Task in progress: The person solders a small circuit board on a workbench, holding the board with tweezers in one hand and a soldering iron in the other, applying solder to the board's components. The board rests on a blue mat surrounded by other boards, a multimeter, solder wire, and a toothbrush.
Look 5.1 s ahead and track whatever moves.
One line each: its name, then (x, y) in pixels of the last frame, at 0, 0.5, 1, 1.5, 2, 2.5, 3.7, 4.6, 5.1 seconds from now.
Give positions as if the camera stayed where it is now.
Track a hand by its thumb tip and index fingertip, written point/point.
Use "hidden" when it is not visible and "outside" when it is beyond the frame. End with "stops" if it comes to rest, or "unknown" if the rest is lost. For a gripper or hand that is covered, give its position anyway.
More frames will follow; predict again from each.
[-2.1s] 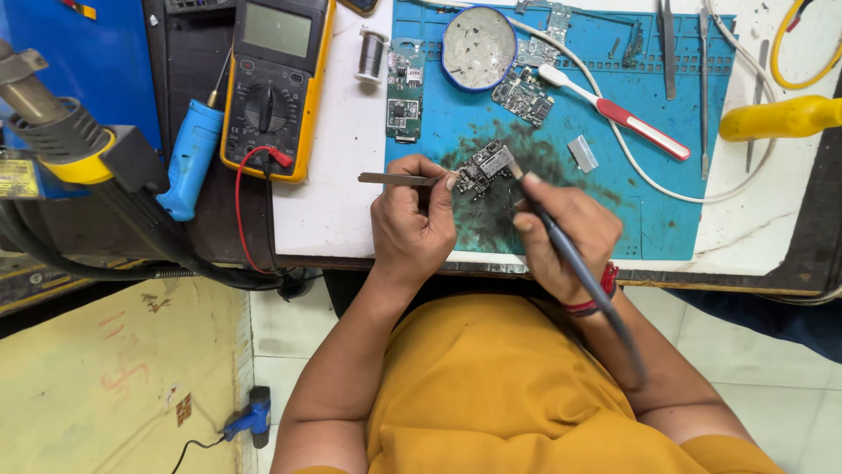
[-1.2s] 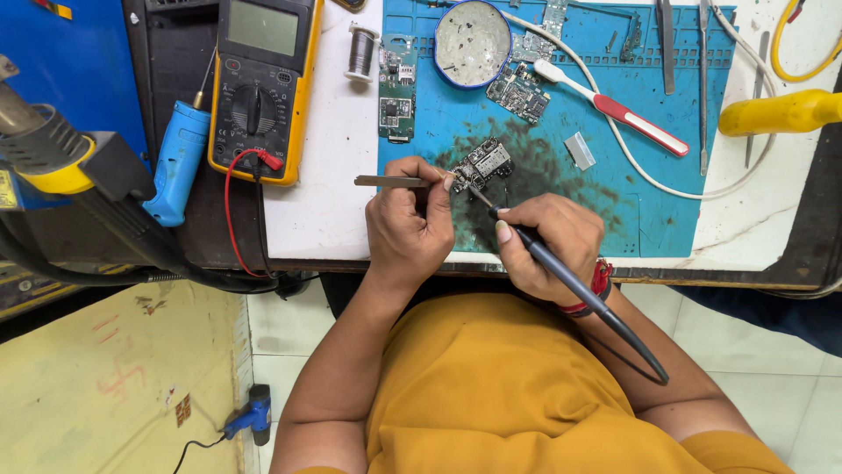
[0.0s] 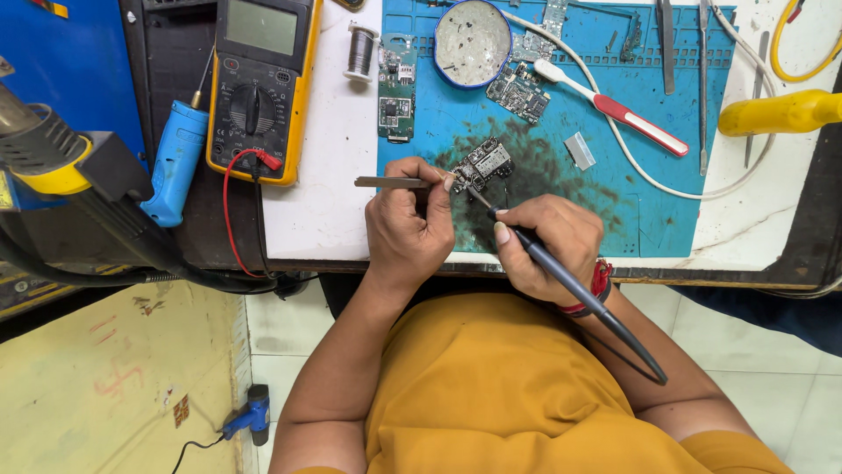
metal tweezers: (400, 182) (398, 181) (410, 191) (412, 195) (415, 194) (419, 197) (419, 201) stops
small black circuit board with silver shield: (483, 165) (483, 163) (490, 174) (490, 177) (493, 177) (494, 183) stops
left hand: (449, 177)/(430, 174) (447, 175)/(430, 174) (455, 184)/(440, 183) (457, 188)/(441, 187) (460, 187)/(445, 186) (461, 191)/(446, 188) (460, 194)/(446, 193) stops
right hand: (503, 223)/(509, 216) (504, 223)/(511, 215) (508, 228)/(515, 224) (509, 230)/(517, 223) (510, 229)/(515, 224) (514, 226)/(531, 213) (514, 231)/(522, 230) stops

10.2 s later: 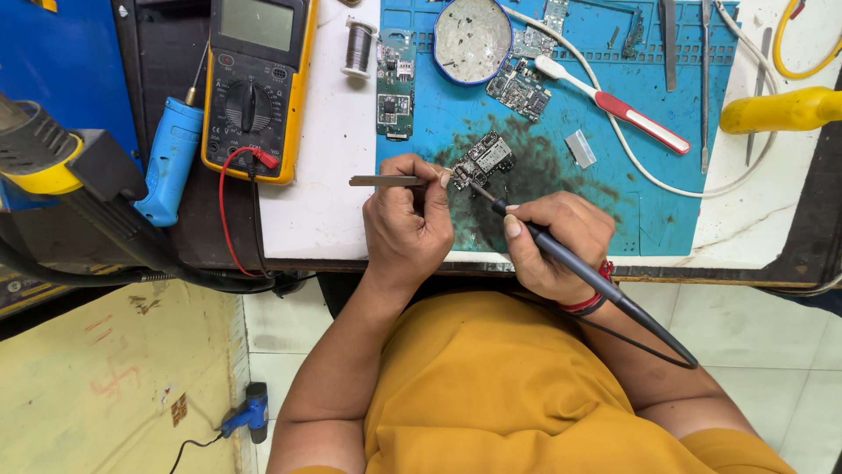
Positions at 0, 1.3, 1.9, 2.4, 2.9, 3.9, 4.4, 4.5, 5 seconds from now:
dark grey soldering iron: (566, 257) (556, 231) (558, 226) (589, 243) (543, 229) (594, 265) stops
metal tweezers: (396, 180) (414, 80) (409, 77) (409, 162) (425, 196) (436, 201) stops
small black circuit board with silver shield: (482, 159) (517, 171) (518, 166) (519, 176) (493, 172) (493, 167) (493, 168) (493, 166) (492, 160)
left hand: (444, 173)/(427, 171) (460, 65)/(452, 58) (459, 57)/(453, 55) (470, 152)/(461, 147) (470, 188)/(457, 186) (479, 192)/(468, 190) stops
right hand: (513, 215)/(519, 214) (518, 210)/(541, 173) (518, 205)/(543, 167) (556, 198)/(575, 174) (520, 197)/(532, 161) (548, 225)/(555, 224) stops

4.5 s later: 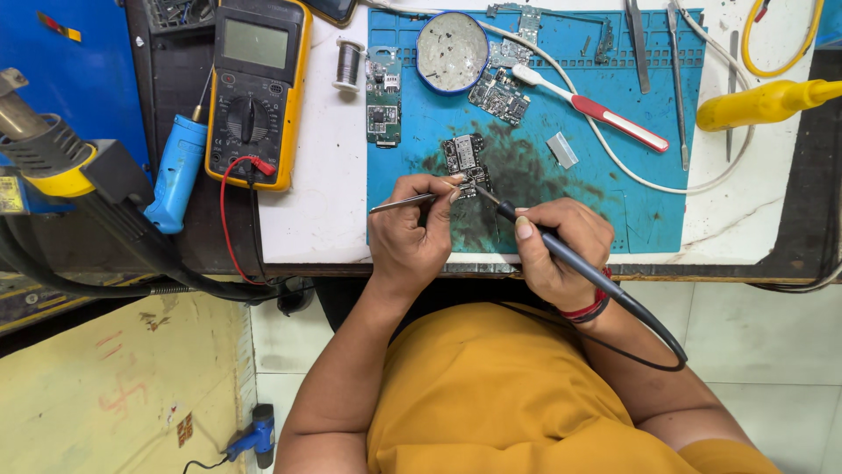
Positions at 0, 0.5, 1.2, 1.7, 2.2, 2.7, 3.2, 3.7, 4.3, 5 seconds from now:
dark grey soldering iron: (567, 255) (568, 252) (564, 235) (577, 263) (571, 257) stops
right hand: (521, 218)/(529, 220) (523, 214)/(529, 216) (518, 206)/(536, 185) (522, 225)/(531, 224) (518, 219)/(526, 218) stops

